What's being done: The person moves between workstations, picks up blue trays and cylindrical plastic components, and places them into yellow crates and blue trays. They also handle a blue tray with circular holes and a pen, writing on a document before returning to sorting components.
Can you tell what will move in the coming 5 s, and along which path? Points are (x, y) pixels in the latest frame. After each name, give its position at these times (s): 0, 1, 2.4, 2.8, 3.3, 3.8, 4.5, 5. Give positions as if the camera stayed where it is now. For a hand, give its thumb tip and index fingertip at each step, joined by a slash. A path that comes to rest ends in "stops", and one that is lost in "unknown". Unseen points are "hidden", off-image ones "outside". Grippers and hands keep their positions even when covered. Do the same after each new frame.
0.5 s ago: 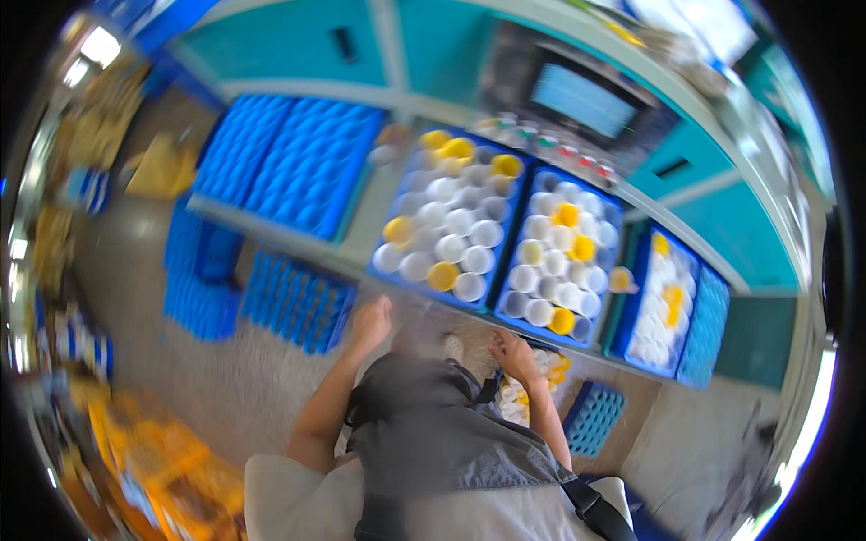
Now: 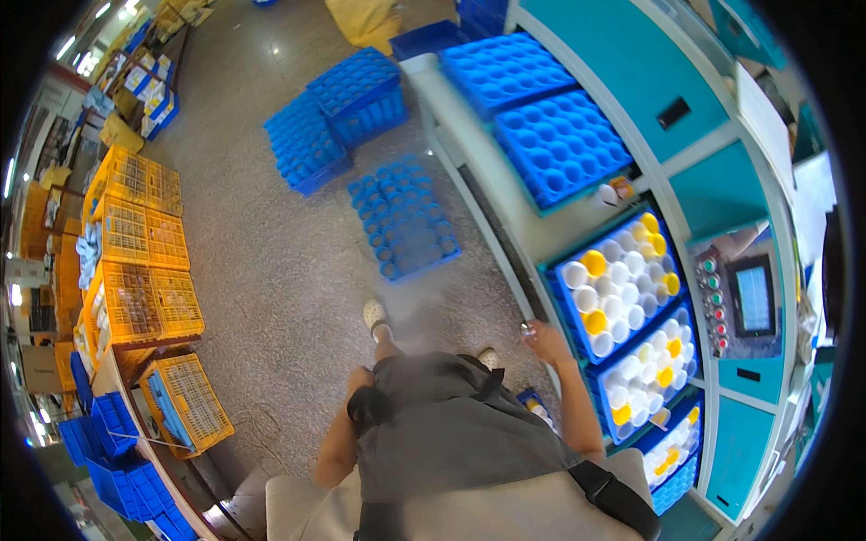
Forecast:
blue tray of blue cylindrical tubes: (403, 219) (403, 219) (313, 202) (277, 130) (286, 121) stops
left hand: (371, 371)/(369, 373) (302, 234)/(301, 240) (285, 172)/(289, 178) (218, 119)/(220, 125) (263, 98)/(264, 102) unknown
right hand: (525, 339)/(529, 326) (452, 284)/(453, 290) (403, 231)/(399, 236) (341, 185)/(338, 190) (320, 176)/(318, 182) (318, 166)/(316, 173) (410, 289)/(408, 293) (510, 271)/(514, 274)

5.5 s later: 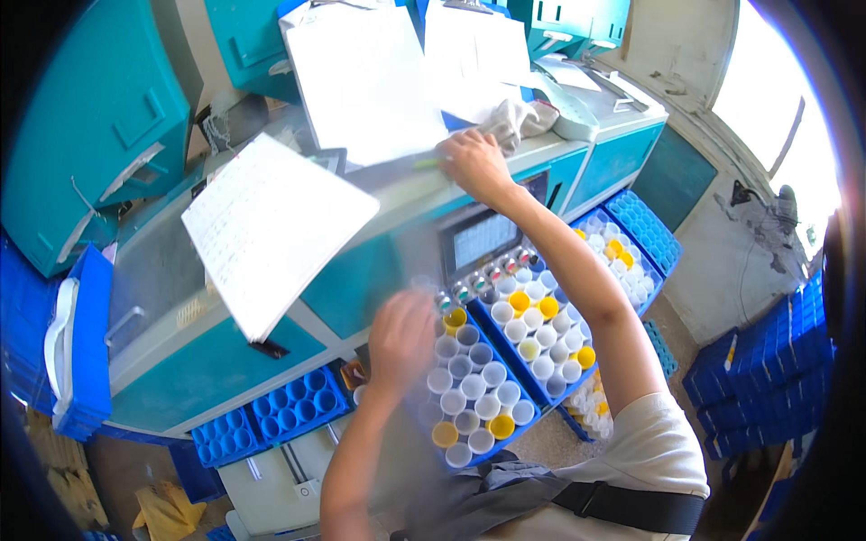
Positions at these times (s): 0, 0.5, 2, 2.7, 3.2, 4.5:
yellow-green pen: (433, 162) (470, 101) (445, 103) (462, 105) (423, 169) hidden
left hand: (429, 316)/(429, 298) (445, 161)/(412, 136) (441, 161)/(419, 149) (442, 159)/(424, 148) (483, 396)/(481, 384) unknown
right hand: (447, 158)/(446, 152) (466, 105)/(447, 97) (417, 114)/(428, 118) (431, 109)/(437, 113) (442, 178)/(438, 165) outside

